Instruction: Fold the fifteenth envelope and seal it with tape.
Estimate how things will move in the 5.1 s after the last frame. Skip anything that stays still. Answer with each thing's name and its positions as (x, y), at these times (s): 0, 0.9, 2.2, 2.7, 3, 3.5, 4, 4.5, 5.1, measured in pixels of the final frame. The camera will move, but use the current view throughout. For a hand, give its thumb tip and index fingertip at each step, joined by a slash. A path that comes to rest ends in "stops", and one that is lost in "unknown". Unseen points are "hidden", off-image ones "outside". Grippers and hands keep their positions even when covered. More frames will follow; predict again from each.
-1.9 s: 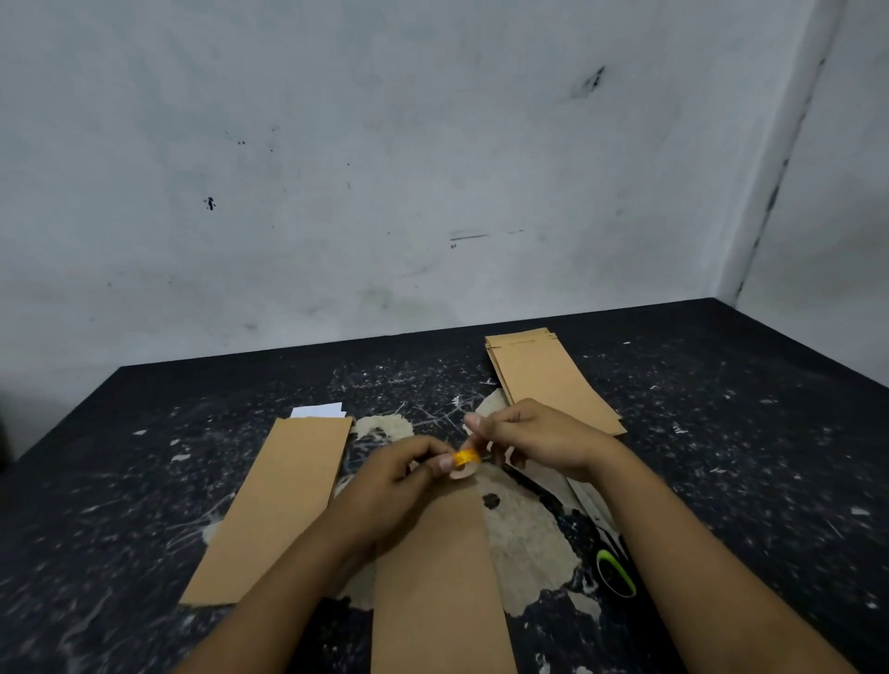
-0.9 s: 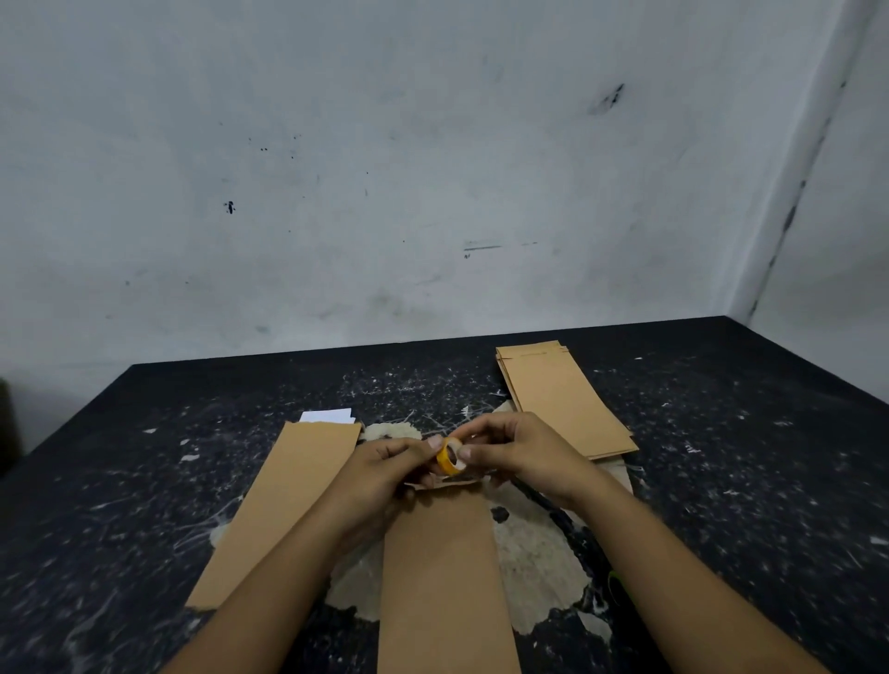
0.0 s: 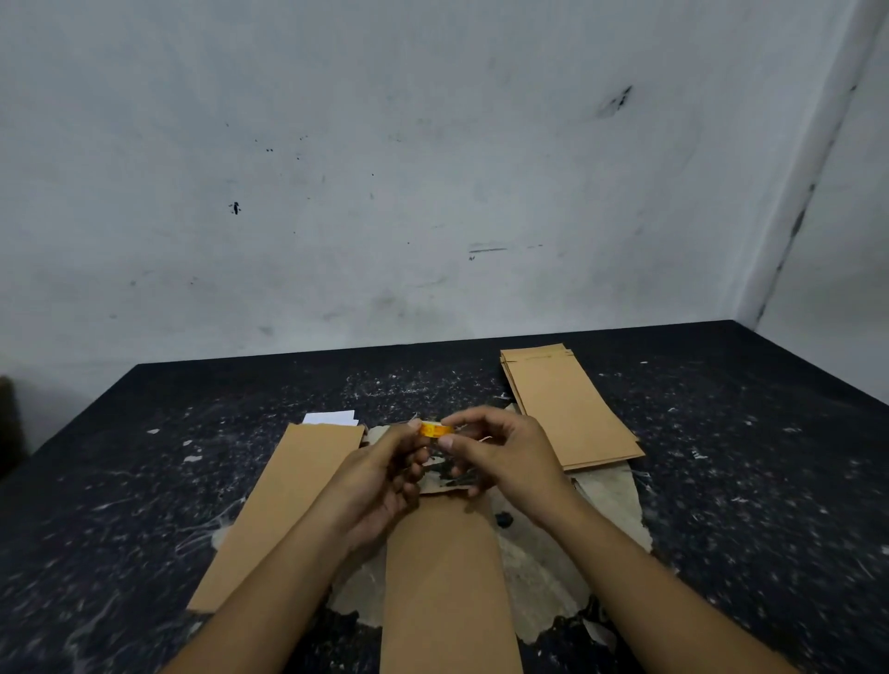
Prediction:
small yellow tape roll: (436, 431) (444, 432) (433, 487) (450, 522) (450, 533) (445, 524) (432, 511) stops
black and green scissors: (629, 576) (629, 576) (629, 576) (629, 576) (625, 576) (637, 607) (559, 553) (543, 562) (567, 568)
left hand: (425, 424)/(434, 442) (433, 430)/(433, 444) (451, 493)/(476, 485) (466, 514)/(493, 491) (471, 516)/(496, 483) (460, 511)/(487, 473) (454, 496)/(475, 457) (457, 497)/(477, 460) (454, 483)/(470, 452)
right hand: (445, 442)/(444, 423) (465, 427)/(460, 428) (532, 459)/(528, 460) (579, 489)/(573, 488) (613, 591)/(634, 566) (645, 605)/(624, 580) (589, 583)/(557, 557) (569, 573)/(542, 546) (581, 567)/(563, 551)

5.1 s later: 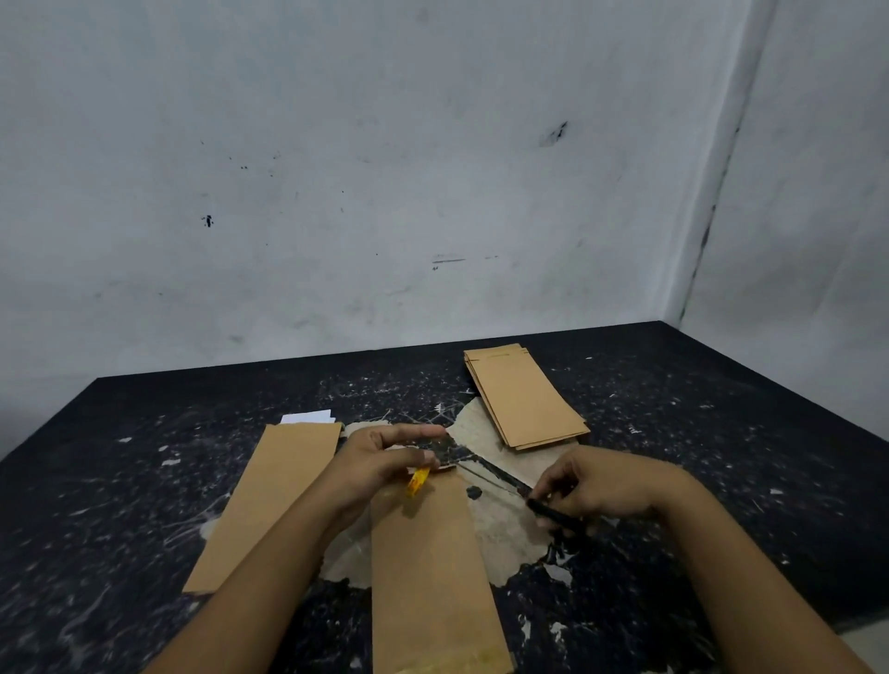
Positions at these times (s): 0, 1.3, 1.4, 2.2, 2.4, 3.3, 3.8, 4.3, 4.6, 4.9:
small yellow tape roll: (418, 481) (427, 478) (429, 475) (449, 463) (454, 460) (506, 504) stops
black and green scissors: (528, 504) (569, 519) stops
left hand: (431, 458)/(444, 431) (440, 454)/(447, 428) (443, 452)/(447, 424) (450, 441)/(450, 398) (436, 445)/(428, 394) (397, 426)/(401, 414) (391, 420)/(395, 409) (393, 418)/(390, 406) (395, 418)/(394, 406) (404, 459)/(404, 449)
right hand: (541, 519)/(526, 510) (488, 518)/(491, 485) (440, 504)/(446, 473) (438, 473)/(446, 456) (439, 470)/(453, 455) (448, 456)/(462, 445) (426, 430)/(414, 423) (432, 422)/(421, 415) (431, 442)/(425, 422) (435, 452)/(441, 439)

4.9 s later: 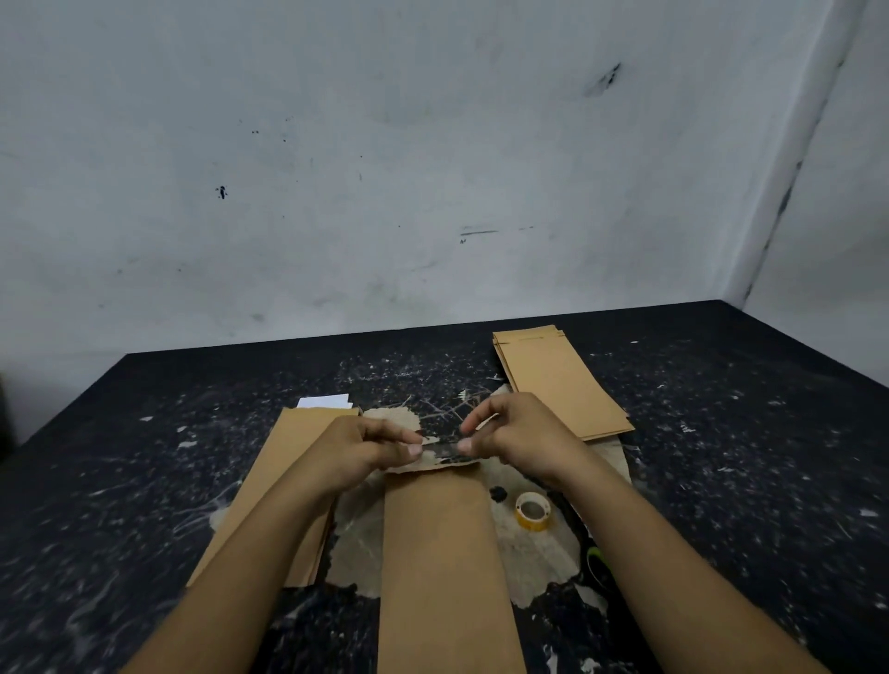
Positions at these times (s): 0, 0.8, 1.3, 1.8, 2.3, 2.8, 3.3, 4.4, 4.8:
brown envelope with taped end: (446, 571) (446, 571) (445, 577) (446, 579) (446, 576) (444, 536) (450, 534) (422, 498) (538, 359)
left hand: (420, 456)/(421, 444) (399, 458)/(396, 435) (402, 475)/(385, 444) (399, 478)/(392, 452) (408, 480)/(399, 472) (425, 433)/(407, 406) (400, 430)/(376, 406) (357, 411)/(365, 403) (326, 395)/(329, 397)
right hand: (454, 449)/(462, 435) (463, 451)/(462, 445) (466, 465)/(472, 456) (468, 468)/(473, 463) (469, 472)/(465, 455) (433, 439)/(449, 420) (478, 432)/(475, 389) (454, 479)/(453, 475) (562, 354)/(562, 359)

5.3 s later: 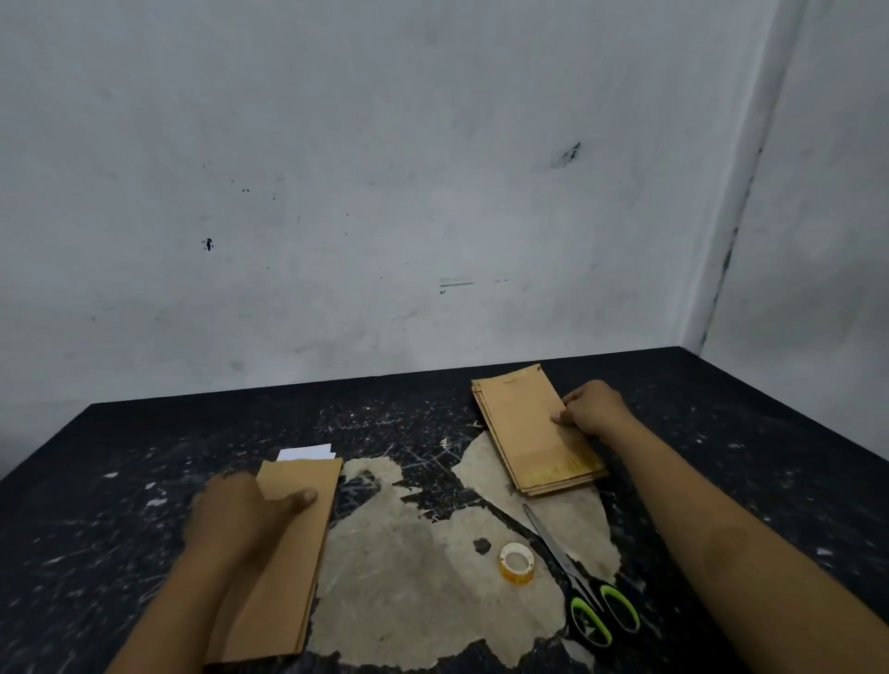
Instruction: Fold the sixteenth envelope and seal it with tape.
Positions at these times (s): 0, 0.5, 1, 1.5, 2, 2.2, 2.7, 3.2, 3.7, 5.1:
brown envelope with white paper: (276, 554) (270, 556) (248, 555) (301, 536) (384, 586) (379, 585) (379, 591) (376, 590) (380, 596) (445, 608)
left hand: (313, 489)/(247, 499) (282, 489)/(250, 480) (249, 463)/(247, 463) (305, 443)/(297, 434) (378, 453)/(393, 459) (375, 450)/(388, 460) (409, 464)/(410, 463) (413, 481)/(407, 464) (396, 466)/(391, 454) (394, 502)/(400, 480)
right hand: (551, 417)/(560, 408) (502, 427)/(502, 423) (447, 505)/(452, 495) (440, 467)/(438, 470) (430, 481)/(439, 445) (430, 475)/(436, 454) (421, 486)/(428, 490) (428, 486)/(437, 485) (434, 487)/(435, 468) (445, 498)/(446, 474)

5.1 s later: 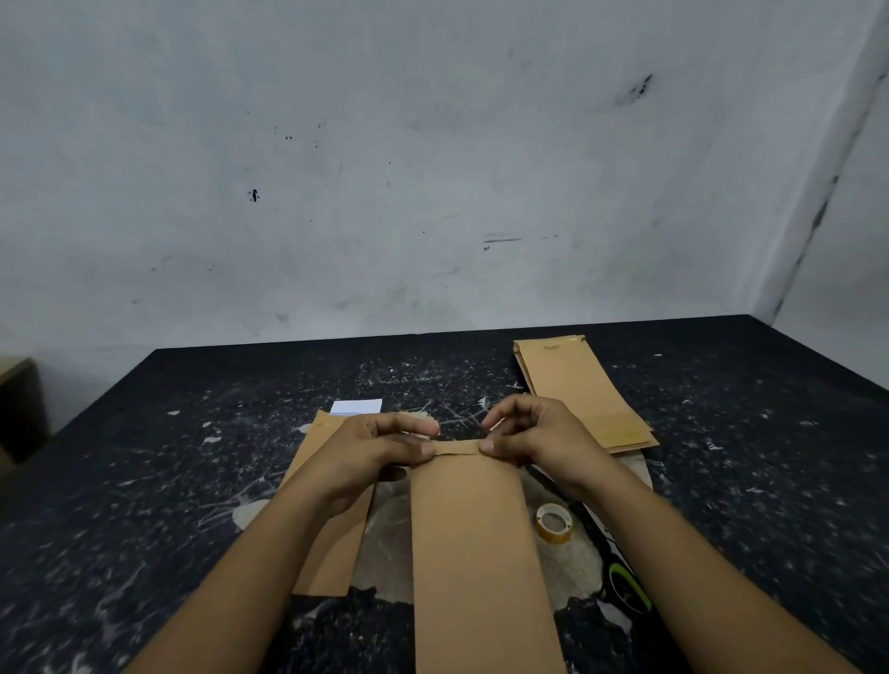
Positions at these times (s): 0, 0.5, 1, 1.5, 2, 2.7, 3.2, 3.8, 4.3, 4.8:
small yellow tape roll: (553, 523) (553, 523) (553, 523) (514, 473) (470, 449) (456, 435) (447, 446) (442, 448) (440, 451) (446, 471)
brown envelope with white paper: (479, 559) (465, 569) stops
left hand: (431, 454)/(437, 434) (408, 465)/(423, 449) (465, 466)/(488, 456) (505, 474)/(514, 480) (459, 444)/(467, 451) (459, 428)/(449, 443) (452, 443)/(433, 463) (451, 440)/(421, 462) (447, 448)/(452, 429) (453, 463)/(484, 458)
right hand: (482, 454)/(484, 431) (506, 468)/(492, 441) (512, 421)/(511, 416) (510, 409)/(502, 427) (480, 423)/(469, 432) (476, 424)/(476, 430) (491, 416)/(493, 430) (509, 413)/(508, 424) (511, 420)/(511, 430) (513, 431)/(515, 439)

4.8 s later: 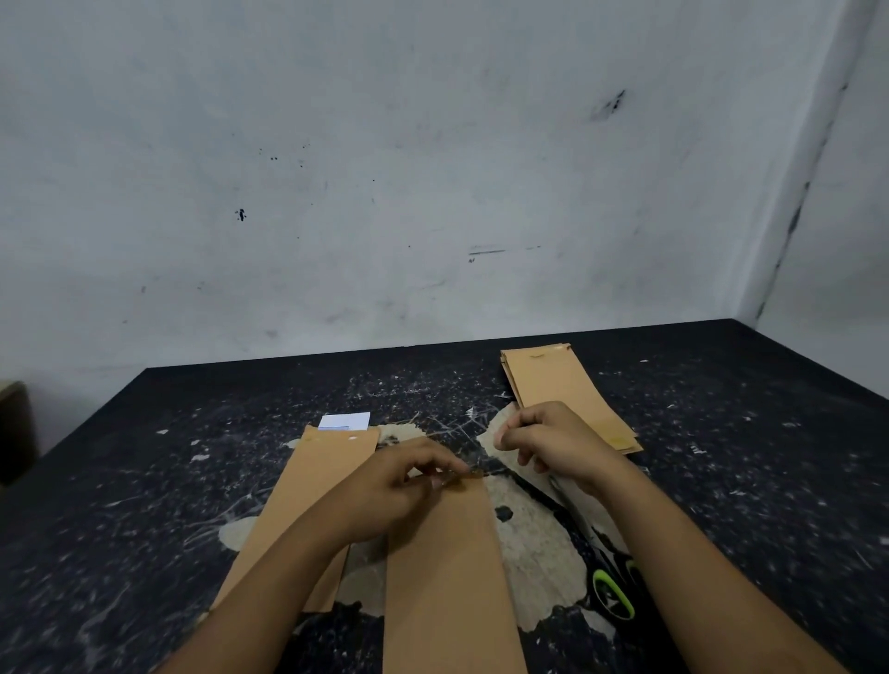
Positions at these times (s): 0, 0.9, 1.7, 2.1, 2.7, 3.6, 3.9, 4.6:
small yellow tape roll: (431, 482) (426, 520) (428, 522) (427, 514) (436, 520) (423, 520) (431, 525) (469, 490)
black and green scissors: (603, 567) (603, 567) (600, 581) (560, 582) (533, 552) (583, 564) (592, 573) hidden
left hand: (437, 474)/(468, 469) (439, 502)/(472, 486) (450, 497)/(469, 465) (441, 485)/(459, 453) (448, 491)/(468, 460) (443, 497)/(460, 446) (450, 498)/(468, 451) (472, 476)/(468, 428)
right hand: (497, 440)/(500, 448) (514, 457)/(525, 458) (621, 595)/(617, 553) (604, 580)/(569, 558) (566, 559)/(541, 534) (606, 559)/(582, 532) (616, 581)/(596, 541) (457, 510)/(468, 491)

